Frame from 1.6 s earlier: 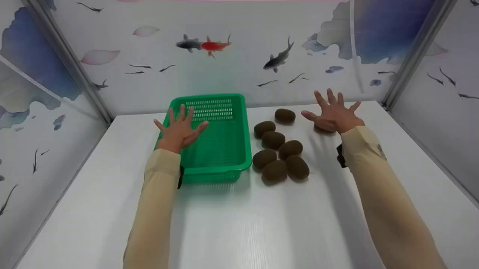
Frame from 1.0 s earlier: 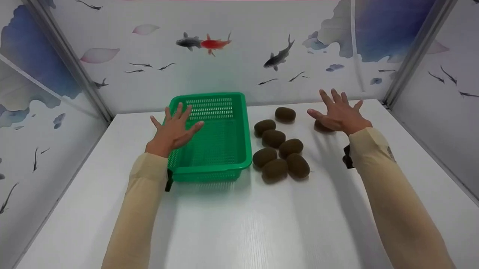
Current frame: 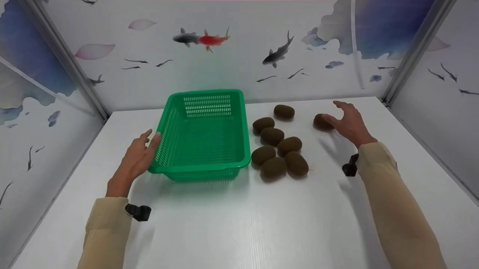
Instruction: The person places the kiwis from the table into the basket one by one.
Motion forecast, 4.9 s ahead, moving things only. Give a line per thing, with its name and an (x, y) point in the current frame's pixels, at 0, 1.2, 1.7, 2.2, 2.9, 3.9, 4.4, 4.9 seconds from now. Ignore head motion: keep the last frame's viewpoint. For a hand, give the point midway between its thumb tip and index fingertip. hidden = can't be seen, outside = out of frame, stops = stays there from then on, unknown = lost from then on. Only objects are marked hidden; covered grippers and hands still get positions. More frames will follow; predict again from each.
brown kiwi: (324, 123) (324, 123) (323, 121) (324, 122) (307, 103) (271, 98) (257, 101) (243, 104)
left hand: (160, 133) (156, 150) stops

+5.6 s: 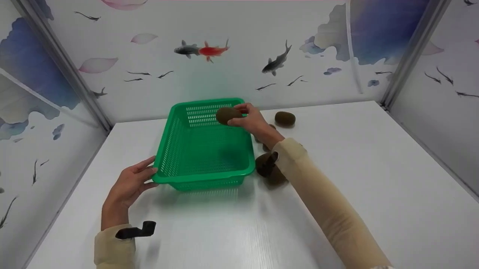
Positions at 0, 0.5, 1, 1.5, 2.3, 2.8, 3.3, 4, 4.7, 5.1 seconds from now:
brown kiwi: (228, 116) (223, 116) (222, 121) (221, 129) (227, 147) stops
right hand: (236, 116) (230, 116) (227, 120) (224, 131) (227, 143) (227, 123) (248, 108) (278, 106) (290, 112) (288, 115)

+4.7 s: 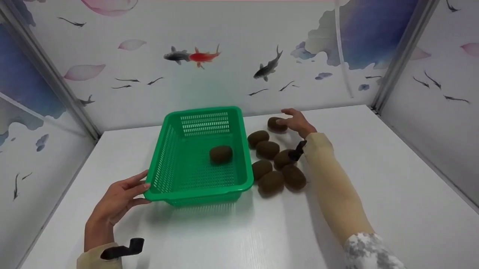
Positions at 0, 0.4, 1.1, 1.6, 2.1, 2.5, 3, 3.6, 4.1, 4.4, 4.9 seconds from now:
brown kiwi: (278, 125) (277, 124) (276, 124) (275, 125) (270, 115) (263, 108) (251, 107) (234, 113) (216, 120) (207, 125) (199, 135)
right hand: (282, 118) (280, 121) (283, 127) (280, 125) (276, 114) (270, 107) (259, 106) (241, 112) (225, 119) (214, 123) (205, 135)

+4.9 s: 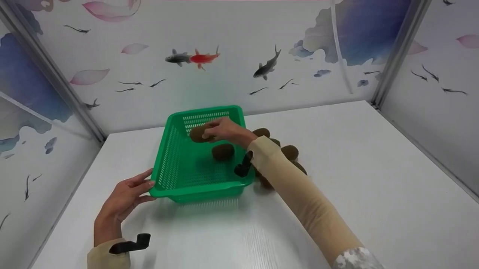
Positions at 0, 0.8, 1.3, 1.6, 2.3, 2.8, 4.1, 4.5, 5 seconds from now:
brown kiwi: (201, 133) (198, 161) (201, 167) (207, 170) stops
right hand: (207, 133) (203, 158) (208, 163) (210, 158) (226, 117) (249, 109) (263, 132) stops

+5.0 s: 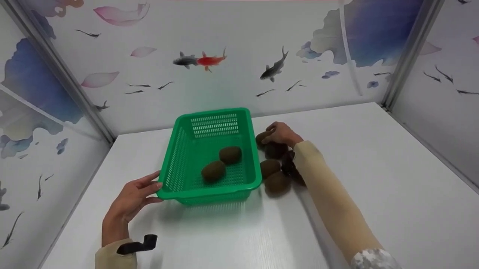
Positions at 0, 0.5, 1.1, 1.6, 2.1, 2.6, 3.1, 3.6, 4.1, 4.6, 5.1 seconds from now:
brown kiwi: (265, 138) (266, 129) (265, 119) (252, 118) (233, 124) (217, 131) (204, 141) (203, 156) stops
right hand: (268, 136) (270, 128) (268, 119) (254, 118) (237, 124) (222, 130) (211, 141) (209, 154) stops

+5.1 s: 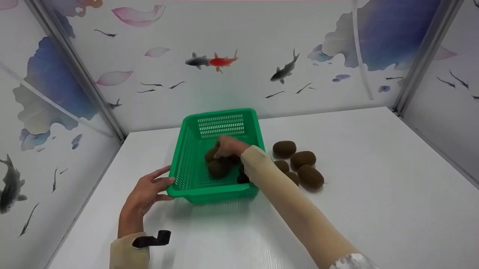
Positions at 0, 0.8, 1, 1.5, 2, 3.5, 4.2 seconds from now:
right hand: (219, 151) (229, 135) (234, 133) (252, 131) (272, 132) (292, 145) (290, 148)

